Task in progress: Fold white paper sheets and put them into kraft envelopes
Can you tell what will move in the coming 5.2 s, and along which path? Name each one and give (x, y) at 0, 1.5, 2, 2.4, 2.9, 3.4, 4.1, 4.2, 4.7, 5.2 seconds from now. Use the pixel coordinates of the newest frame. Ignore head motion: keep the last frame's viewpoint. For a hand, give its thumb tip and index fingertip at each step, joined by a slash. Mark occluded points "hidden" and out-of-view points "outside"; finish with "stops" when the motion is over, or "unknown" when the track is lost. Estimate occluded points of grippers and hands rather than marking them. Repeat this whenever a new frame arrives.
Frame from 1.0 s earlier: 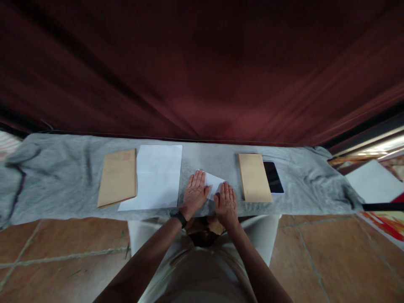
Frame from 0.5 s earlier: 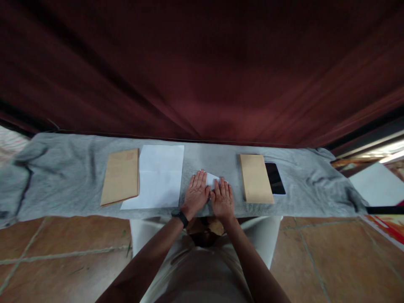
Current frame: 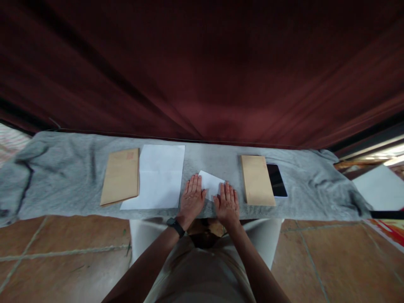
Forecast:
left hand: (204, 191)/(200, 178) (212, 203)/(215, 190) (210, 207)/(213, 192) (211, 208)/(213, 192) (212, 210)/(216, 194) (210, 196)/(217, 183) (208, 176)/(208, 176) stops
right hand: (216, 198)/(222, 184) (222, 200)/(223, 187) (218, 203)/(218, 190) (221, 193)/(220, 182) (225, 185)/(223, 185) (229, 192)/(226, 192) (227, 195)/(226, 201) (226, 195)/(225, 202) (228, 197)/(227, 194) (207, 193)/(210, 180)

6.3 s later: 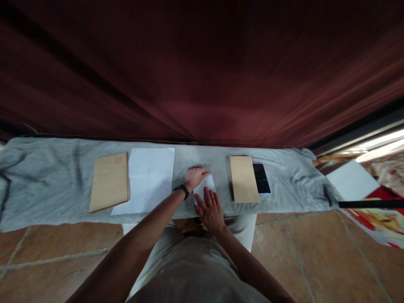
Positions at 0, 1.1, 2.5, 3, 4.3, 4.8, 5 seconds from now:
left hand: (209, 174)/(205, 176) (196, 171)/(197, 174) (205, 202)/(210, 193) (210, 193)/(209, 179) (205, 214)/(210, 202) (191, 179)/(195, 177) (192, 178)/(193, 174)
right hand: (198, 208)/(196, 195) (212, 206)/(208, 192) (218, 195)/(215, 201) (219, 201)/(216, 204) (219, 198)/(216, 200) (218, 200)/(214, 197) (205, 207)/(200, 204)

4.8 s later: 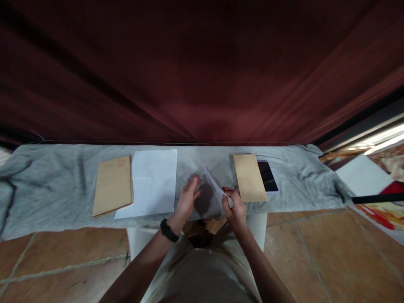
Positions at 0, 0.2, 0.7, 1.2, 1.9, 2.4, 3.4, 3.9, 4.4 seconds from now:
folded white paper: (215, 187) (206, 186) (205, 190) stops
left hand: (195, 178)/(199, 176) (196, 176)/(196, 174) (197, 181)/(194, 181) (196, 183)/(195, 180) (209, 190)/(211, 180) (210, 191)/(213, 180) (206, 191)/(207, 179) (199, 190)/(200, 180) (157, 190)/(154, 179)
right hand: (223, 198)/(220, 195) (211, 206)/(205, 203) (204, 214)/(197, 202) (202, 212)/(198, 199) (203, 211)/(199, 200) (205, 213)/(200, 203) (205, 214)/(198, 205) (214, 208)/(203, 202) (212, 207)/(202, 198)

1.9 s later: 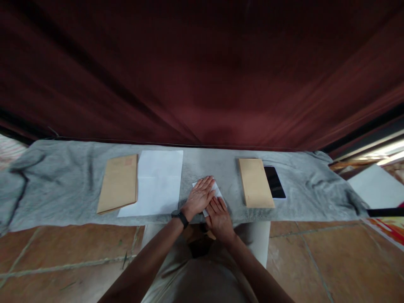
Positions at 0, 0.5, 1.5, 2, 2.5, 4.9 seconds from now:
folded white paper: (209, 194) (210, 195) (210, 194) (211, 194) (209, 193) (216, 185)
left hand: (214, 192)/(216, 183) (215, 194)/(218, 183) (211, 193)/(212, 182) (204, 192)/(205, 182) (162, 189)/(160, 178) (112, 190)/(105, 195)
right hand: (207, 214)/(203, 202) (209, 217)/(204, 205) (209, 218)/(202, 208) (219, 211)/(208, 205) (217, 211)/(206, 201) (213, 199)/(214, 186)

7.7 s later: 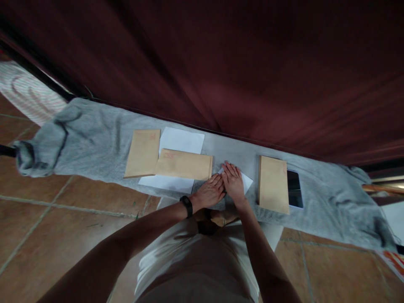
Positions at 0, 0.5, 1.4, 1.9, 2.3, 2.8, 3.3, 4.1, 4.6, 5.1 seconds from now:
left hand: (225, 194)/(226, 183) (225, 195)/(228, 181) (237, 185)/(237, 171) (232, 179)/(232, 166) (236, 182)/(234, 167) (238, 184)/(239, 170) (238, 184)/(239, 170) (232, 188)/(234, 176) (230, 203)/(235, 191) (229, 204)/(231, 187)
right hand: (224, 174)/(222, 165) (229, 178)/(229, 168) (237, 188)/(237, 176) (235, 189)/(240, 178) (236, 196)/(240, 185) (237, 204)/(238, 191) (237, 203)/(239, 191) (240, 190)/(246, 179) stops

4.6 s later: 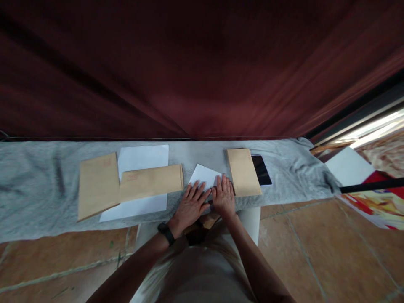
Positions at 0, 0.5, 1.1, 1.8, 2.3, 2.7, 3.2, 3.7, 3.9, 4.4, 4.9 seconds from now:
folded white paper: (205, 178) (205, 179) (206, 182) (208, 185) (207, 189) (208, 186) (206, 183) stops
kraft envelope: (152, 182) (152, 182) (152, 182) (152, 182) (152, 182) (152, 182) (151, 183) (153, 183) (153, 183) (153, 183) (164, 188)
left hand: (208, 206)/(211, 192) (208, 206)/(206, 189) (207, 203)/(204, 188) (199, 190)/(198, 175) (192, 177)/(195, 166) (194, 176)/(198, 166) (190, 187)/(184, 166) (173, 195)/(172, 168) (173, 196)/(174, 168) (173, 196)/(176, 167) (185, 198)/(185, 169)
right hand: (214, 189)/(218, 177) (214, 190)/(218, 178) (215, 177)/(216, 172) (216, 179)/(214, 178) (215, 181)/(213, 181) (217, 184)/(215, 185) (218, 179)/(215, 173) (204, 191)/(203, 180) (204, 191)/(202, 179) unknown

